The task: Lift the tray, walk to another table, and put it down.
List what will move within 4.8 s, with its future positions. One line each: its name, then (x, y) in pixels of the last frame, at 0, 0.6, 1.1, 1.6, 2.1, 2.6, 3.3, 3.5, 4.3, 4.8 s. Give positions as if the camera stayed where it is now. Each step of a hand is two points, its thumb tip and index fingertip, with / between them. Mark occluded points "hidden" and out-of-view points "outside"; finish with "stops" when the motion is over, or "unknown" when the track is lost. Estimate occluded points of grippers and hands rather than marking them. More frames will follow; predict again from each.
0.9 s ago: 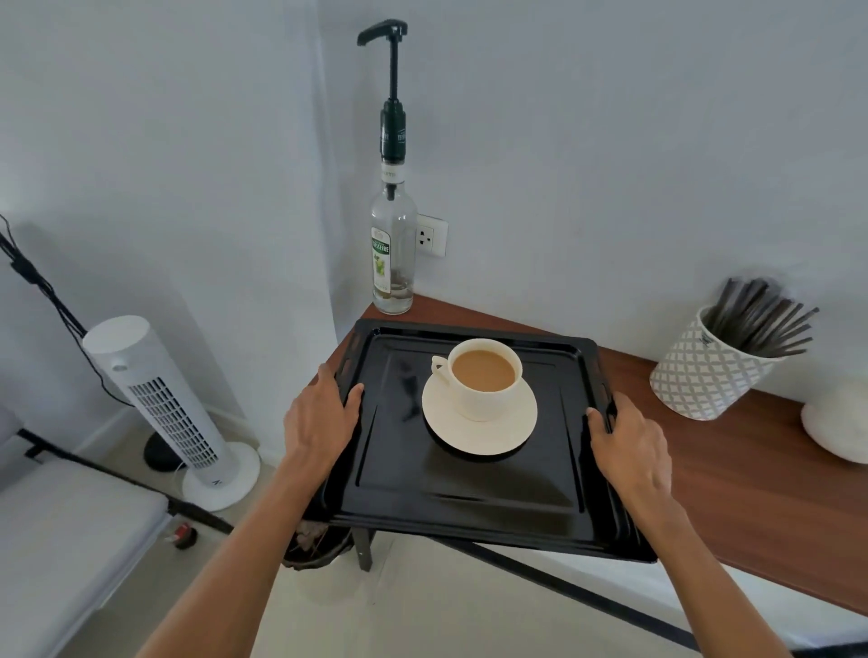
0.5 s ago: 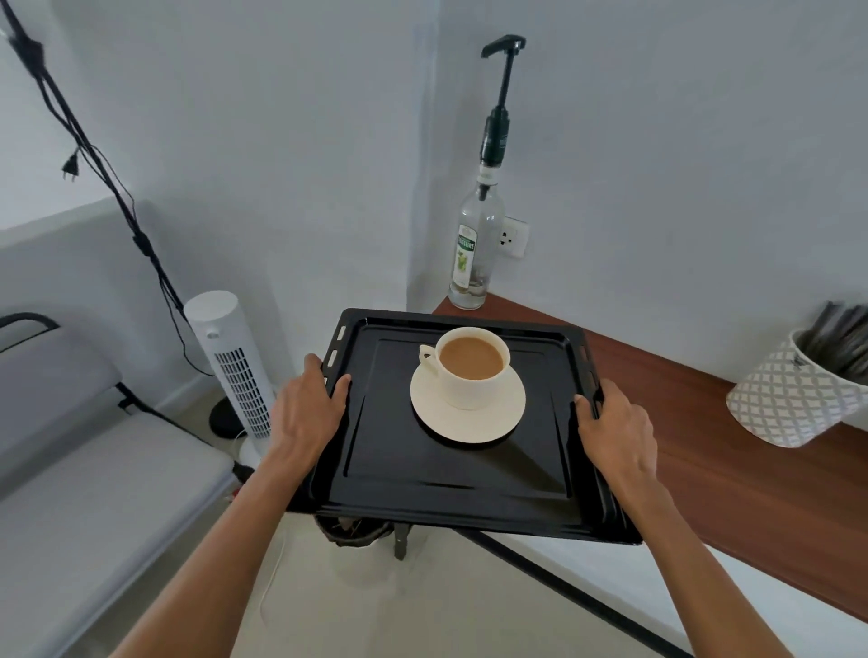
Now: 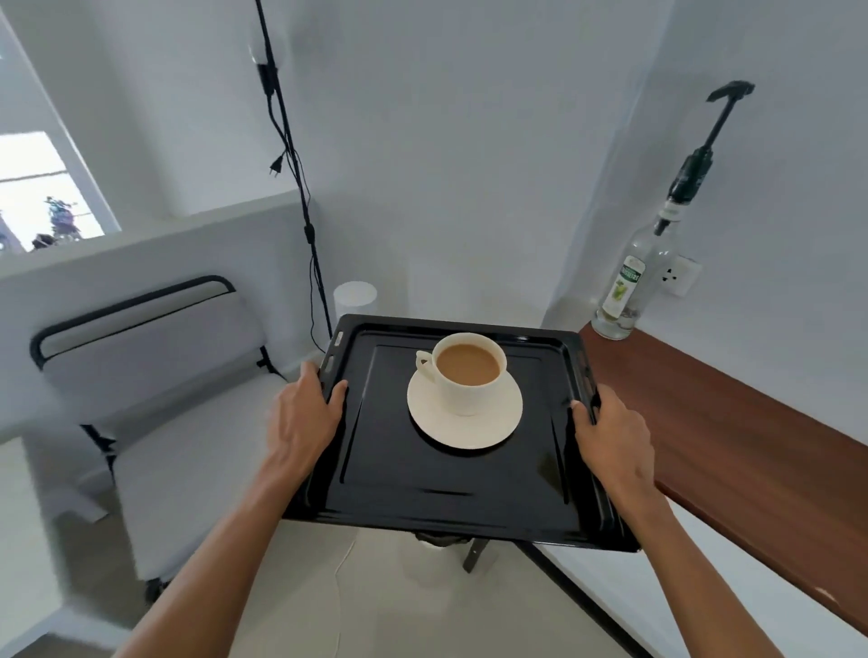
black rectangular tray: (460, 426) (247, 447) (72, 490) outside outside outside outside outside outside outside
cream coffee cup: (467, 373) (243, 392) (56, 434) outside outside outside outside outside outside outside
cream saucer: (464, 406) (249, 426) (74, 467) outside outside outside outside outside outside outside
left hand: (341, 379)/(319, 385) (82, 447)/(53, 461) outside outside outside outside outside outside outside outside
right hand: (578, 400)/(587, 409) (363, 382)/(376, 386) (203, 388)/(223, 380) (75, 394)/(97, 381) outside outside outside outside outside outside

